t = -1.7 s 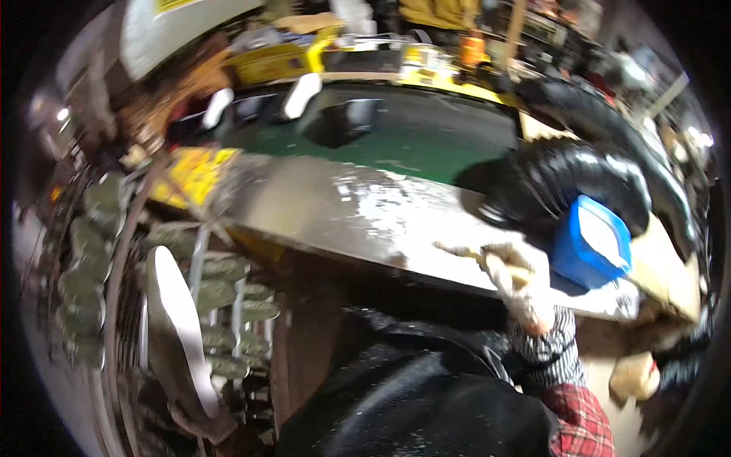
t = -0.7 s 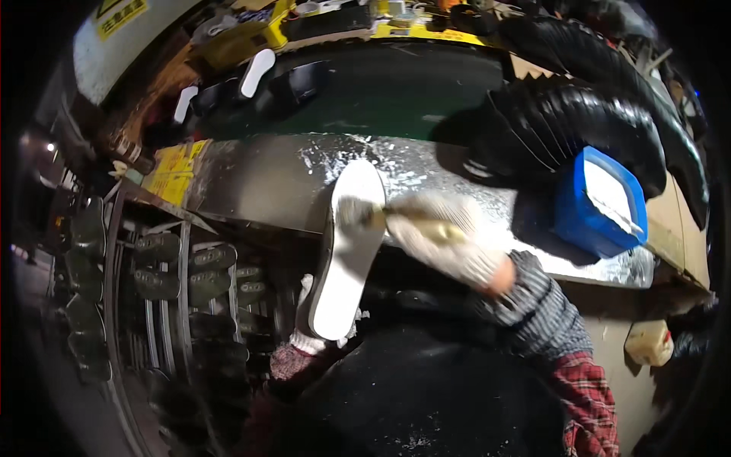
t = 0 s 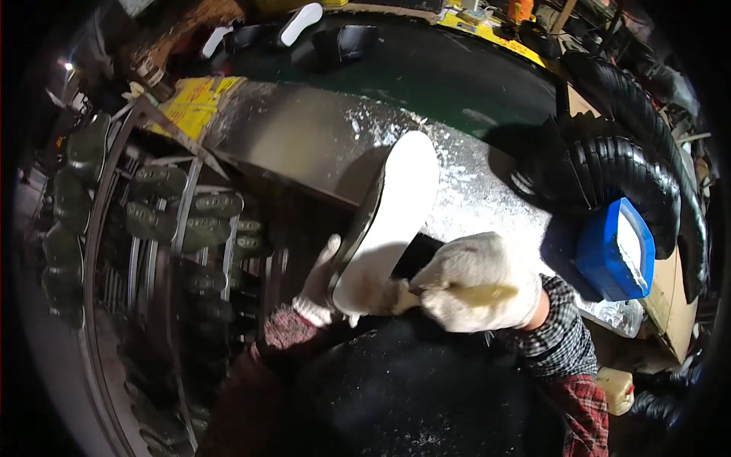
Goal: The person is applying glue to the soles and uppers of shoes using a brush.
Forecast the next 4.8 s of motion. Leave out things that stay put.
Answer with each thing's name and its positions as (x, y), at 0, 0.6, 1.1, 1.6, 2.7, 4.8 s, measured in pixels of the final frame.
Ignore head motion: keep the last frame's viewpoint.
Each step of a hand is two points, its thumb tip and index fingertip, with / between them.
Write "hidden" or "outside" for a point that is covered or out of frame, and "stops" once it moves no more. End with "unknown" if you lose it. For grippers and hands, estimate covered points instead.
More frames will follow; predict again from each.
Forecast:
wooden-handled glue brush: (428, 297) (407, 301) (451, 206) (602, 262) (617, 226) (503, 239)
olive shoe with white sole: (386, 223) (376, 229) (352, 187) (330, 20) stops
black boot upper: hidden hidden hidden hidden (359, 202) (375, 53)
left hand: (332, 233)/(383, 241) (322, 233)/(372, 240) (290, 199)/(349, 236) (473, 117)/(474, 131) (363, 225)/(373, 230) (342, 129)/(336, 113)
right hand: (433, 270)/(435, 271) (440, 306)/(434, 285) (458, 225)/(450, 195) (592, 287)/(605, 268) (617, 243)/(620, 224) (516, 248)/(515, 238)

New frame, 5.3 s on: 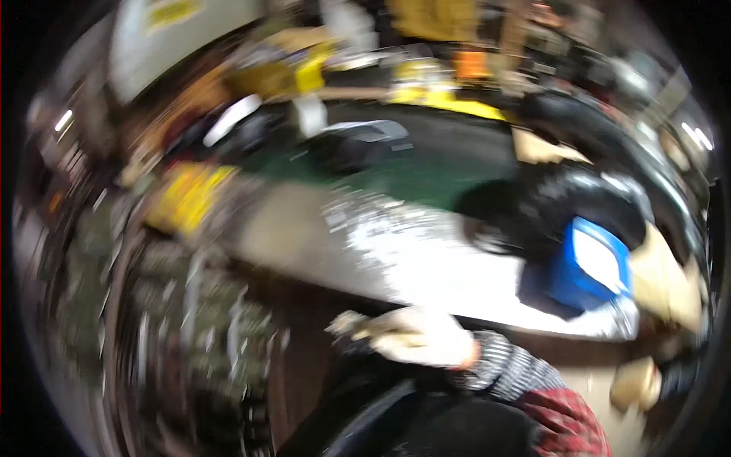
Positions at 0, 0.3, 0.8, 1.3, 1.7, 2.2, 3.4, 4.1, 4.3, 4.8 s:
wooden-handled glue brush: (371, 332) (461, 305) (619, 269) (545, 283) (438, 300) (433, 284) (441, 225) (565, 293) (599, 294) (632, 277)
olive shoe with white sole: hidden hidden (511, 318) (418, 310) (379, 301) (385, 309) (385, 299) (517, 151) stops
left hand: (168, 418)/(147, 418) (190, 364)/(165, 349) (331, 275)/(362, 271) (334, 321)/(375, 344) (340, 323)/(380, 333) (344, 314)/(386, 324) (332, 311)/(367, 311) (380, 181)/(387, 189) (477, 199)/(483, 211) (374, 239)/(385, 246)
right hand: (383, 352)/(371, 331) (457, 313)/(453, 300) (620, 260)/(622, 265) (554, 288)/(551, 274) (457, 298)/(453, 292) (426, 284)/(421, 289) (452, 241)/(447, 227) (562, 310)/(565, 290) (596, 308)/(600, 290) (633, 269)/(631, 273)

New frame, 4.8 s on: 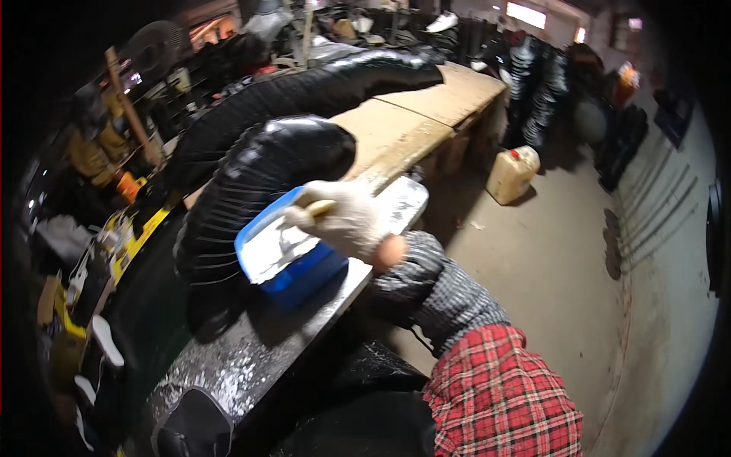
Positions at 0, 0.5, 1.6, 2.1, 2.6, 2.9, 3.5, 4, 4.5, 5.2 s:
wooden-handled glue brush: (302, 217) (185, 337) (205, 401) (199, 380) (240, 371) (231, 417) (243, 454) (257, 220) (308, 244) (227, 453)
olive shoe with white sole: hidden hidden hidden hidden hidden hidden hidden outside (232, 456) (248, 443)
black boot upper: (194, 425) (203, 454) (181, 416) (188, 447) (110, 368) stops
left hand: (177, 433)/(185, 426) outside (171, 433)/(187, 449) outside/(182, 445) (136, 392)/(136, 383) unknown
right hand: (288, 215)/(300, 214) (197, 348)/(185, 327) (204, 403)/(200, 396) (210, 378)/(196, 366) (244, 365)/(242, 358) (231, 410)/(230, 406) outside/(246, 453) (251, 223)/(258, 216) (306, 233)/(310, 234) (209, 438)/(209, 435)

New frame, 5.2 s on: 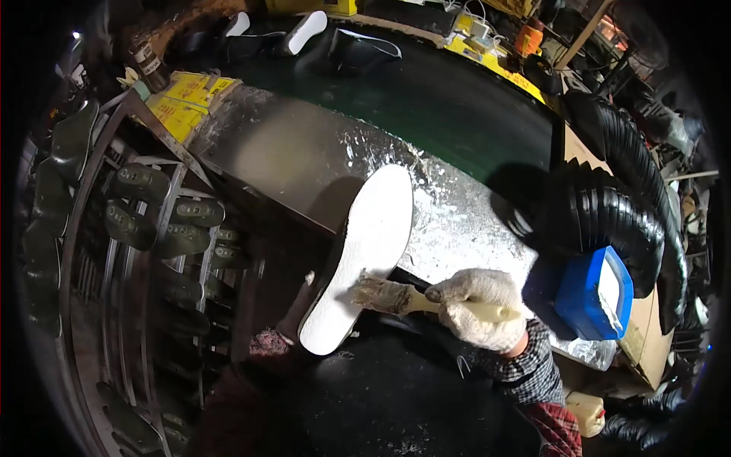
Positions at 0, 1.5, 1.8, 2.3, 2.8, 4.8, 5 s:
wooden-handled glue brush: (428, 303) (417, 262) (496, 274) (609, 336) (630, 327) (498, 288) (511, 285)
olive shoe with white sole: (358, 258) (332, 242) (342, 123) (310, 41) stops
black boot upper: hidden hidden hidden (536, 195) (331, 216) (399, 169) (376, 56)
left hand: (307, 270)/(353, 279) (290, 244)/(341, 266) (297, 144)/(323, 159) (522, 169)/(529, 177) (277, 209)/(300, 195) (375, 199)/(381, 178) (417, 137)/(400, 123)
right hand: (448, 278)/(440, 269) (425, 273)/(408, 261) (489, 313)/(499, 291) (598, 356)/(613, 342) (633, 321)/(632, 324) (502, 295)/(504, 280) (518, 295)/(518, 284)

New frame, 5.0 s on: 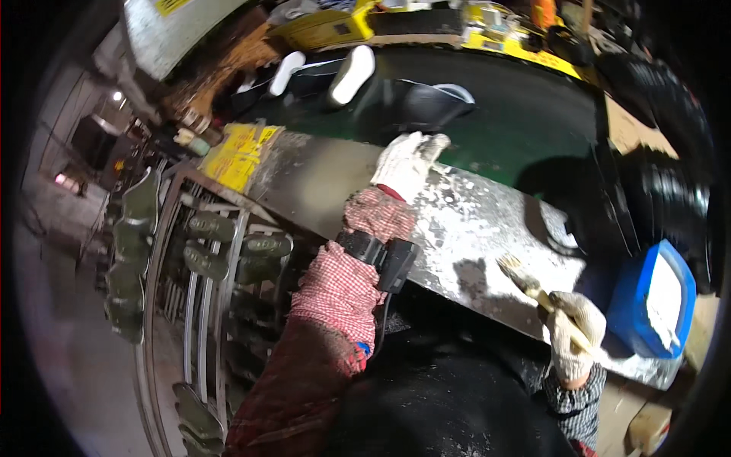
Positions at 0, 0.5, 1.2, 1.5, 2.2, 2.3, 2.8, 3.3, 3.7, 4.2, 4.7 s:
wooden-handled glue brush: (546, 302) (443, 303) (628, 265) (689, 322) (471, 230) (479, 274) (430, 314) (410, 364) (481, 257) (541, 315) (666, 372)
olive shoe with white sole: hidden hidden (262, 294) (392, 217) (412, 273) (419, 281) (441, 263) (439, 255) (414, 280) (384, 136) (388, 74)
left hand: (441, 154)/(426, 142) (174, 386)/(167, 383) (207, 378)/(234, 336) (323, 312)/(395, 278) (361, 292)/(402, 305) (366, 297)/(402, 305) (365, 287)/(407, 303) (355, 287)/(393, 280) (354, 292)/(387, 300) (365, 176)/(386, 182) (557, 174)/(548, 178)
right hand: (553, 313)/(554, 300) (456, 310)/(462, 294) (648, 294)/(648, 269) (694, 311)/(691, 313) (477, 241)/(472, 231) (500, 273)/(494, 264) (423, 309)/(424, 304) (431, 376)/(418, 349) (487, 276)/(481, 251) (532, 342)/(544, 318) (655, 382)/(673, 366)

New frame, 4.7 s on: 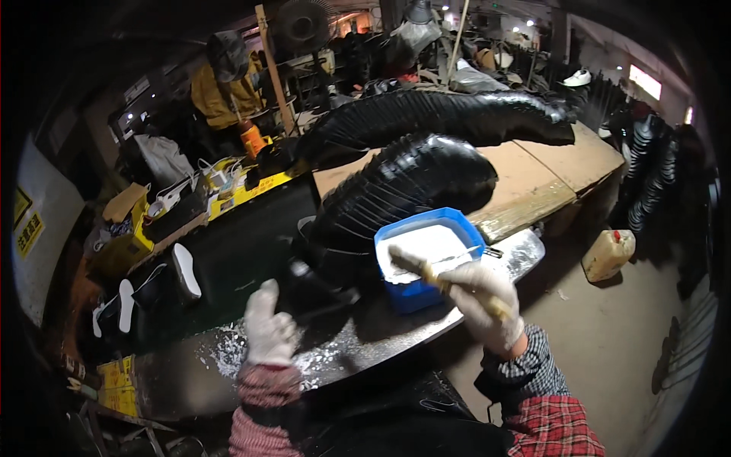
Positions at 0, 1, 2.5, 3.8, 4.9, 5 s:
wooden-handled glue brush: (445, 282) (208, 360) (335, 355) (301, 365) (253, 403) (230, 368)
black boot upper: (318, 292) (209, 413) (213, 321) (173, 308) stops
left hand: (265, 282)/(269, 286) (238, 417)/(227, 394) (231, 350)/(231, 356) unknown
right hand: (448, 297)/(445, 273) (217, 372)/(208, 355) (339, 360)/(337, 351) (316, 357)/(312, 350) (264, 400)/(257, 387) (236, 375)/(234, 367)

